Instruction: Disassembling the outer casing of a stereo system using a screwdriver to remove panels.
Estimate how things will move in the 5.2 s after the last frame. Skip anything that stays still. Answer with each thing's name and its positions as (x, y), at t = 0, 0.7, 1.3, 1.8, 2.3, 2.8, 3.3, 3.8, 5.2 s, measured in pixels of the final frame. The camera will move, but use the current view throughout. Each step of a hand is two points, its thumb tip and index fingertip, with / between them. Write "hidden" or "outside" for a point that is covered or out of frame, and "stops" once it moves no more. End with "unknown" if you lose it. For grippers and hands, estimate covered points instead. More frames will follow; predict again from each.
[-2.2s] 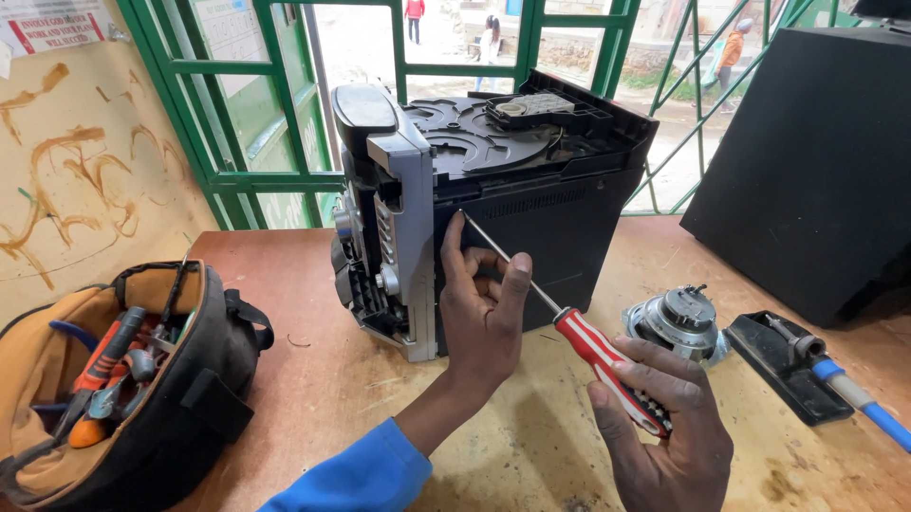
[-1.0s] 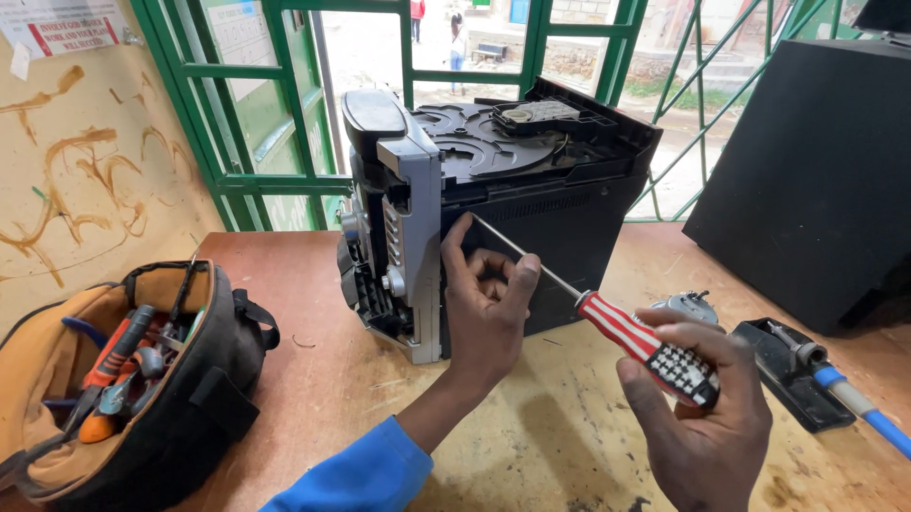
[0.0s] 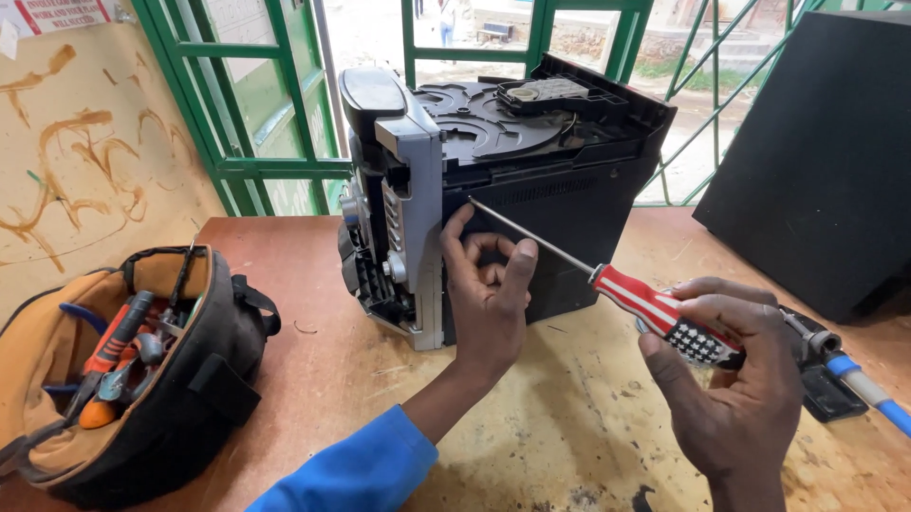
screwdriver with stars-and-stripes handle: (609, 280) (656, 282) (719, 288) (738, 279) (724, 275) (715, 280) (714, 279) (729, 265) (750, 260)
left hand: (524, 245)/(474, 205) (524, 236)/(488, 178) (520, 215)/(494, 185) (559, 222)/(524, 186) (662, 199)/(640, 189) (657, 199)/(640, 181) (662, 202)/(642, 183) (667, 190)/(658, 194) (667, 189)/(684, 194)
right hand: (653, 333)/(692, 308) (689, 338)/(752, 326) (772, 332)/(811, 340) (785, 316)/(818, 321) (756, 321)/(800, 323) (736, 331)/(790, 331) (737, 327)/(788, 327) (763, 311)/(791, 306) (802, 326)/(838, 301)

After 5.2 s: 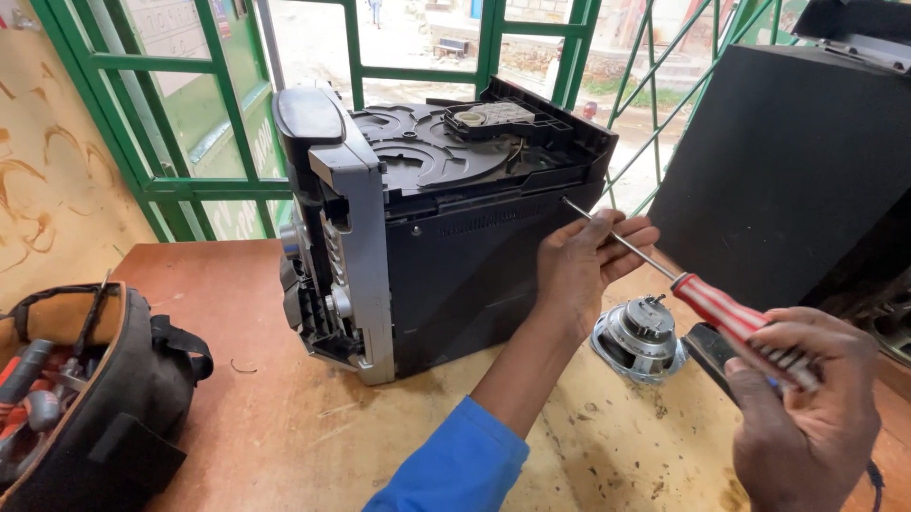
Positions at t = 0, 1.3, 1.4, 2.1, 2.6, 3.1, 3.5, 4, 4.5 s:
screwdriver with stars-and-stripes handle: (690, 289) (706, 311) (723, 315) (744, 322) (823, 339) (799, 352) (743, 338) (543, 354) (530, 345)
left hand: (611, 215)/(627, 219) (570, 195)/(581, 196) (570, 193)/(582, 197) (573, 191)/(592, 197) (670, 278)/(674, 290) (650, 261)/(636, 237) (609, 239)/(583, 193) (569, 223)/(577, 196) (582, 218)/(573, 189)
right hand: (740, 354)/(772, 330) (767, 366)/(801, 354) (786, 378)/(827, 361) (807, 392)/(844, 373) (885, 421)/outside (868, 428)/(892, 411) (814, 429)/(849, 402) (580, 441)/(631, 414) (567, 420)/(622, 397)

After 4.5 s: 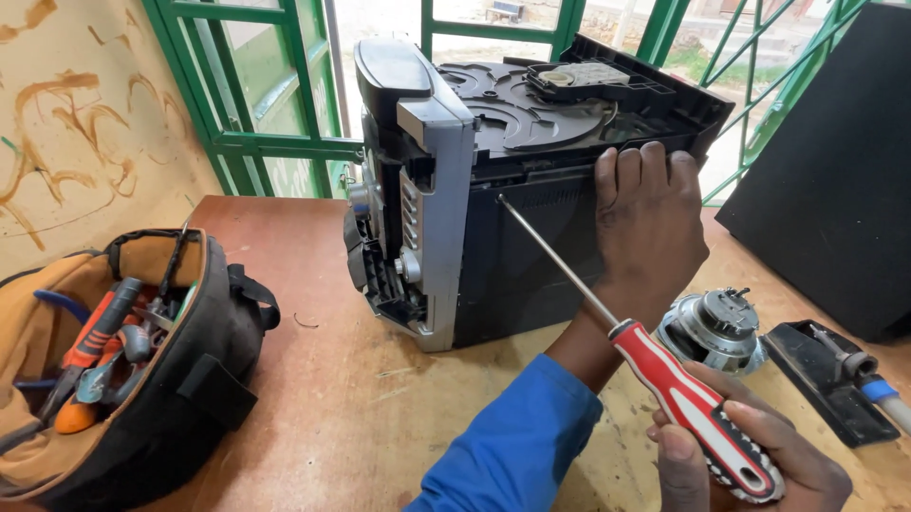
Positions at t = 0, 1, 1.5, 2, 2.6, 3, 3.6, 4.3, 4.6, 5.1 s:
screwdriver with stars-and-stripes handle: (629, 337) (651, 318) (649, 318) (654, 314) (655, 309) (649, 306) (681, 309) (708, 191) (727, 212) (655, 312)
black and silver stereo system: (518, 188) (518, 188) (518, 188) (518, 188) (518, 188) (518, 188) (518, 188) (518, 197) (518, 194) (433, 215)
black vented side panel: (558, 250) (558, 250) (558, 250) (558, 250) (558, 250) (558, 250) (558, 250) (565, 254) (565, 260) (430, 304)
left hand: (684, 200)/(678, 167) (677, 200)/(677, 178) (697, 208)/(681, 181) (704, 213)/(685, 183) (666, 179)/(676, 184) (675, 160)/(676, 163) (654, 175)/(678, 173) (510, 147)/(445, 98) (459, 156)/(404, 111) (264, 144)/(215, 76)
right hand: (672, 425)/(741, 406) (697, 390)/(777, 356) (699, 395)/(746, 378) (710, 384)/(804, 356) (712, 369)/(795, 361) (711, 365)/(764, 342) (749, 359)/(803, 349) (659, 219)/(664, 220) (666, 239)/(670, 241) (604, 349)/(610, 327)

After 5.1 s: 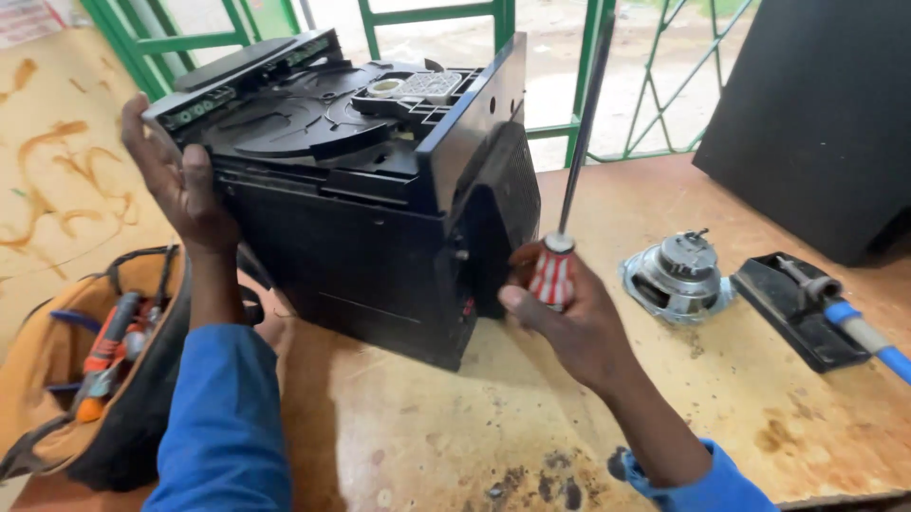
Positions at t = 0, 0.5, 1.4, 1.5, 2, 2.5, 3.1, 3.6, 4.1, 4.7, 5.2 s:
screwdriver with stars-and-stripes handle: (558, 250) (653, 328) (655, 275) (588, 277) (482, 212) (472, 286) (482, 274) (472, 278) (449, 239) (463, 202) (642, 262)
black vented side panel: (349, 267) (347, 283) (347, 283) (347, 283) (348, 291) (316, 295) (303, 290) (294, 295) (273, 300) (294, 315) (362, 352)
left hand: (193, 149)/(141, 97) (409, 260)/(359, 198) (400, 249)/(382, 215) (396, 240)/(384, 216) (402, 222)/(378, 224) (407, 209)/(359, 238) (367, 238)/(343, 219) (377, 244)/(334, 223) (365, 246)/(329, 227) (400, 274)/(361, 251) (525, 277)/(484, 272)
right hand: (512, 289)/(523, 270) (711, 363)/(740, 337) (687, 339)/(690, 305) (637, 322)/(632, 290) (463, 264)/(455, 259) (403, 270)/(424, 266) (401, 251)/(444, 276) (395, 265)/(433, 280) (375, 244)/(425, 251) (385, 200)/(442, 218) (591, 235)/(571, 237)

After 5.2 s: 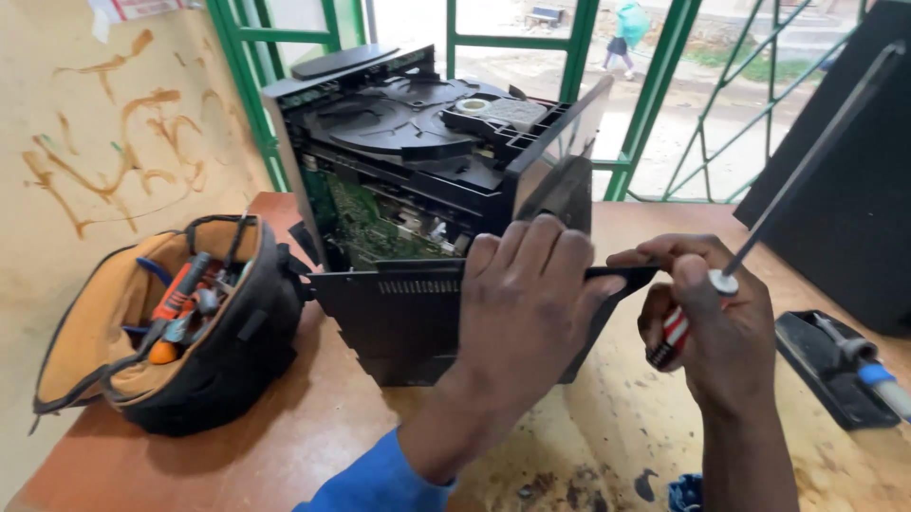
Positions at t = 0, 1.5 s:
screwdriver with stars-and-stripes handle: (719, 284) outside
black vented side panel: (470, 324) outside
left hand: (626, 279)/(578, 272) (704, 154)/(740, 144)
right hand: (676, 254)/(649, 255) outside

